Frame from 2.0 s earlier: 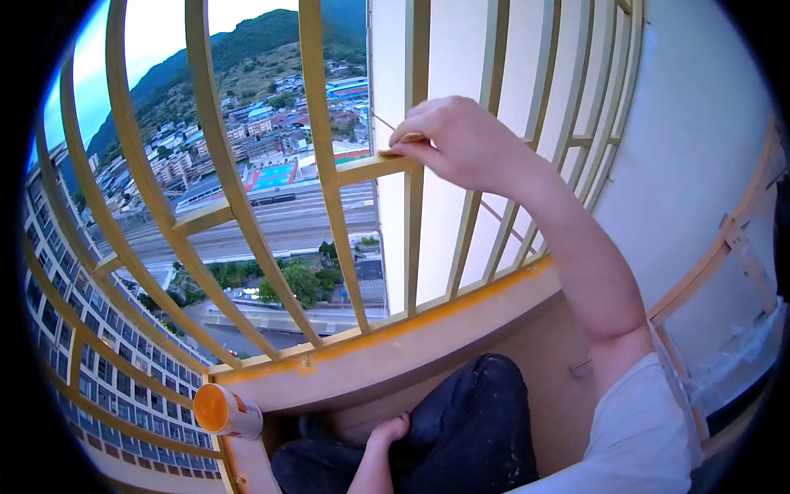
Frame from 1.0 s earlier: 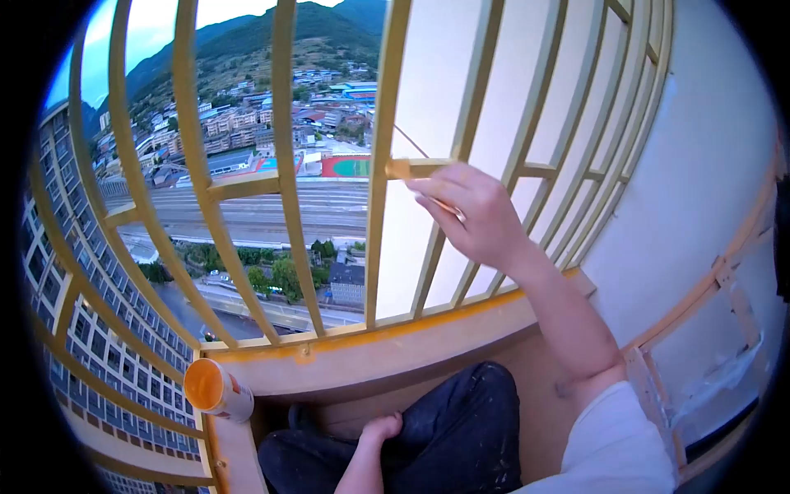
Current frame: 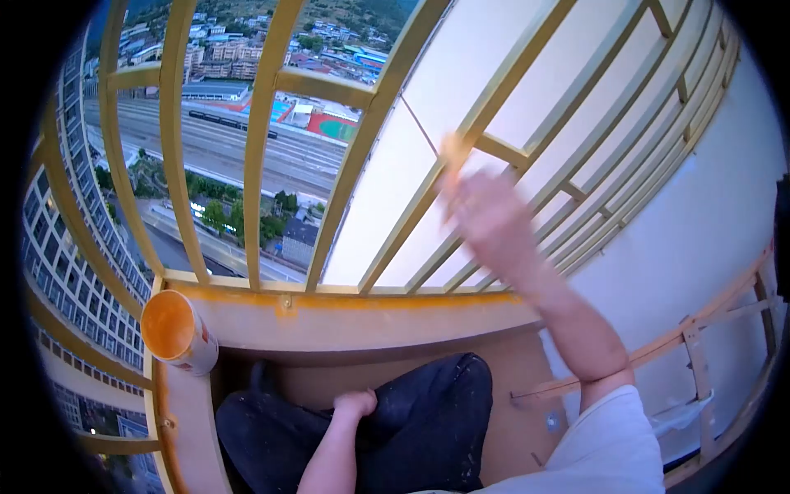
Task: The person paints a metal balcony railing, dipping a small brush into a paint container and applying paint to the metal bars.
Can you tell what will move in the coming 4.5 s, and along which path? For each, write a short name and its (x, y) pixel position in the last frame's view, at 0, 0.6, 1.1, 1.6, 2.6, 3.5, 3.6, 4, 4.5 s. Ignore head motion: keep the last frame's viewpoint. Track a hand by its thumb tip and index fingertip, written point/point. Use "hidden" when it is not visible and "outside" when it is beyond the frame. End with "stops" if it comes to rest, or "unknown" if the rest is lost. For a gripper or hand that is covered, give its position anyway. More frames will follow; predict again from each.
small orange paintbrush: (452, 170) (388, 253) (389, 213) (355, 304) (347, 301) (446, 327) (440, 347) (438, 356) (426, 367)
left hand: (369, 389)/(363, 393) (367, 387)/(364, 395) (368, 388)/(363, 391) (367, 385)/(361, 389) (369, 387)/(362, 400) (368, 386)/(359, 393) (368, 388)/(356, 394) (360, 384)/(338, 388) (362, 396)/(355, 388)
right hand: (455, 213)/(455, 201) (408, 257)/(407, 250) (390, 257)/(394, 252) (366, 323)/(366, 316) (352, 319)/(352, 315) (462, 329)/(449, 329) (464, 341)/(449, 344) (461, 344)/(446, 351) (455, 356)/(446, 355)

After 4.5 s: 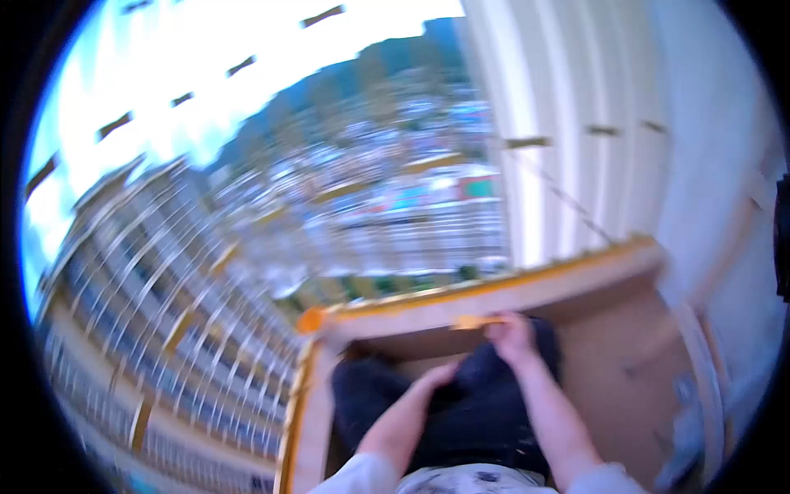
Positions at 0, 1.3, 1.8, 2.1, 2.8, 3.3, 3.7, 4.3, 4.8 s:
small orange paintbrush: (476, 322) (500, 325) (473, 315) (378, 282) (333, 310) (442, 243) (544, 137) (504, 113) (483, 92)
left hand: (461, 367)/(463, 366) (471, 367)/(466, 375) (472, 371)/(470, 378) (484, 360)/(486, 365) (493, 359)/(495, 363) (478, 364)/(475, 376) stops
right hand: (501, 313)/(493, 313) (525, 317)/(512, 321) (490, 307)/(482, 309) (387, 268)/(384, 276) (327, 302)/(332, 304) (454, 234)/(449, 235) (554, 133)/(552, 130) (496, 107)/(505, 106) (493, 110)/(498, 109)

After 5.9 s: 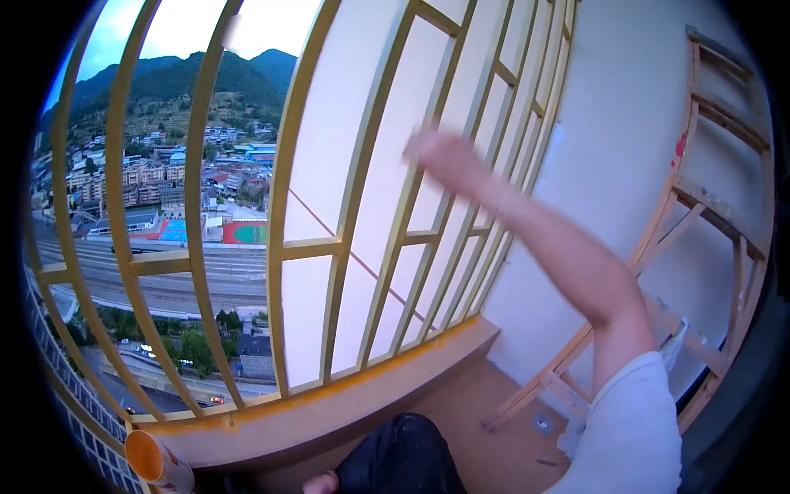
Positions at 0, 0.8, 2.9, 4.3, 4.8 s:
small orange paintbrush: (415, 148) (140, 446) (455, 50) (434, 104) (448, 44)
right hand: (415, 158)/(419, 159) (131, 439)/(135, 434) (444, 85)/(453, 90) (436, 125)/(438, 125) (431, 92)/(434, 92)

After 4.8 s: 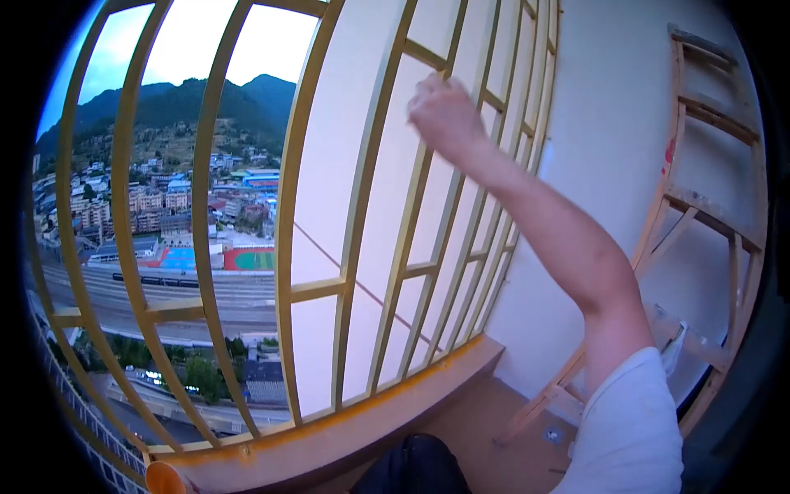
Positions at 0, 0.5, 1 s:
small orange paintbrush: (434, 84) (409, 173) (376, 330)
right hand: (421, 134)/(423, 133) (401, 191)/(406, 193) (372, 346)/(374, 346)

